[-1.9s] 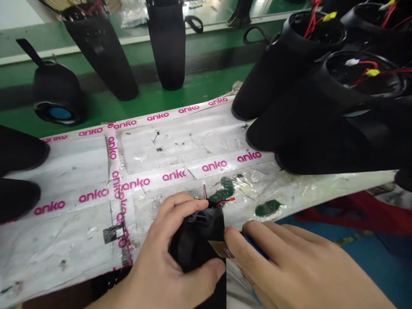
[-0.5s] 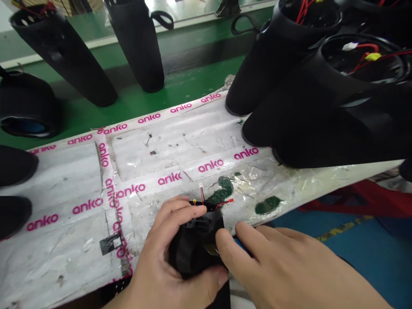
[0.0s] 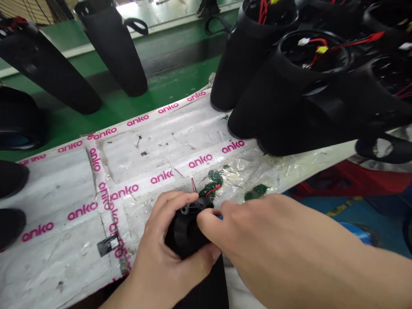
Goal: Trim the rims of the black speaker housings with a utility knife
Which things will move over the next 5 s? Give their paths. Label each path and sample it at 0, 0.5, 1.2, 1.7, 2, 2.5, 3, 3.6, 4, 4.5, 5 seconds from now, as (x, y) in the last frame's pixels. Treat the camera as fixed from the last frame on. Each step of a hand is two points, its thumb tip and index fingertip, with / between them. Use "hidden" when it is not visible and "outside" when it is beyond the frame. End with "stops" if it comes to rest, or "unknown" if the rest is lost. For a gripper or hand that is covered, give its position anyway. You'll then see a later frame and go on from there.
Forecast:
black speaker housing: (196, 245) (202, 259) (216, 255) (190, 245) (179, 253) (186, 247) (185, 242) (187, 242) (189, 243) (195, 242) (189, 254)
blue utility knife: (220, 216) (259, 237) (252, 254) (226, 243) (251, 231) (217, 241) (212, 239) (211, 239) (218, 228) (228, 230) (234, 237)
left hand: (211, 238)/(204, 204) (207, 247)/(202, 195) (221, 261)/(198, 189) (209, 259)/(171, 187) (200, 258)/(163, 198) (197, 251)/(178, 209) (198, 246)/(181, 206) (184, 227)/(181, 209) (183, 215)/(183, 211) (201, 242)/(184, 207) (190, 260)/(182, 200)
right hand: (242, 246)/(221, 250) (226, 263)/(231, 217) (240, 249)/(229, 216) (206, 220)/(202, 204) (237, 212)/(230, 204) (230, 231)/(207, 225) (231, 228)/(206, 225) (228, 233)/(211, 227) (224, 227)/(208, 224) (227, 239)/(218, 228) (214, 244)/(209, 229)

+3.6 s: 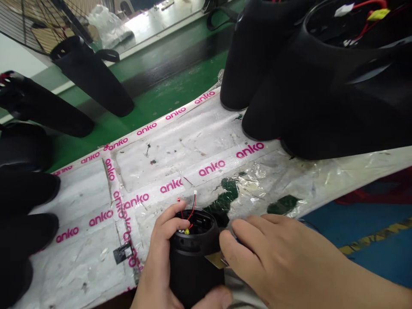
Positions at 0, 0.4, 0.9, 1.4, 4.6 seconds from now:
black speaker housing: (196, 262) (199, 262) (205, 263) (198, 278) (186, 254)
blue utility knife: (225, 259) (233, 248) (245, 251) (251, 264) (233, 240)
left hand: (194, 242)/(190, 223) (192, 228)/(193, 225) (212, 263)/(192, 221) (200, 283)/(189, 214) (197, 265)/(179, 218)
right hand: (246, 253)/(224, 246) (241, 246)/(220, 241) (245, 262)/(233, 247) (227, 269)/(221, 250) (249, 241)/(215, 234)

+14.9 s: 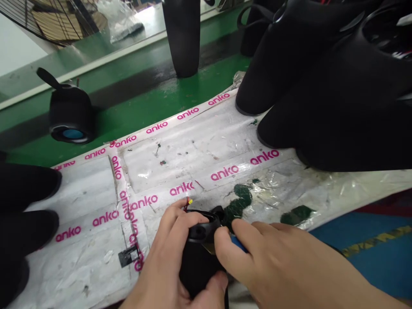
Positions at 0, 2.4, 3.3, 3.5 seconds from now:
black speaker housing: (201, 260) (201, 279) (231, 275) (226, 276)
blue utility knife: (235, 245) (243, 262) (282, 255) (260, 262)
left hand: (205, 265)/(214, 228) (201, 269)/(198, 211) (245, 291)/(238, 247) (226, 279)/(228, 248)
right hand: (260, 257)/(228, 247) (250, 257)/(235, 258) (259, 254)/(248, 238) (246, 252)/(232, 231)

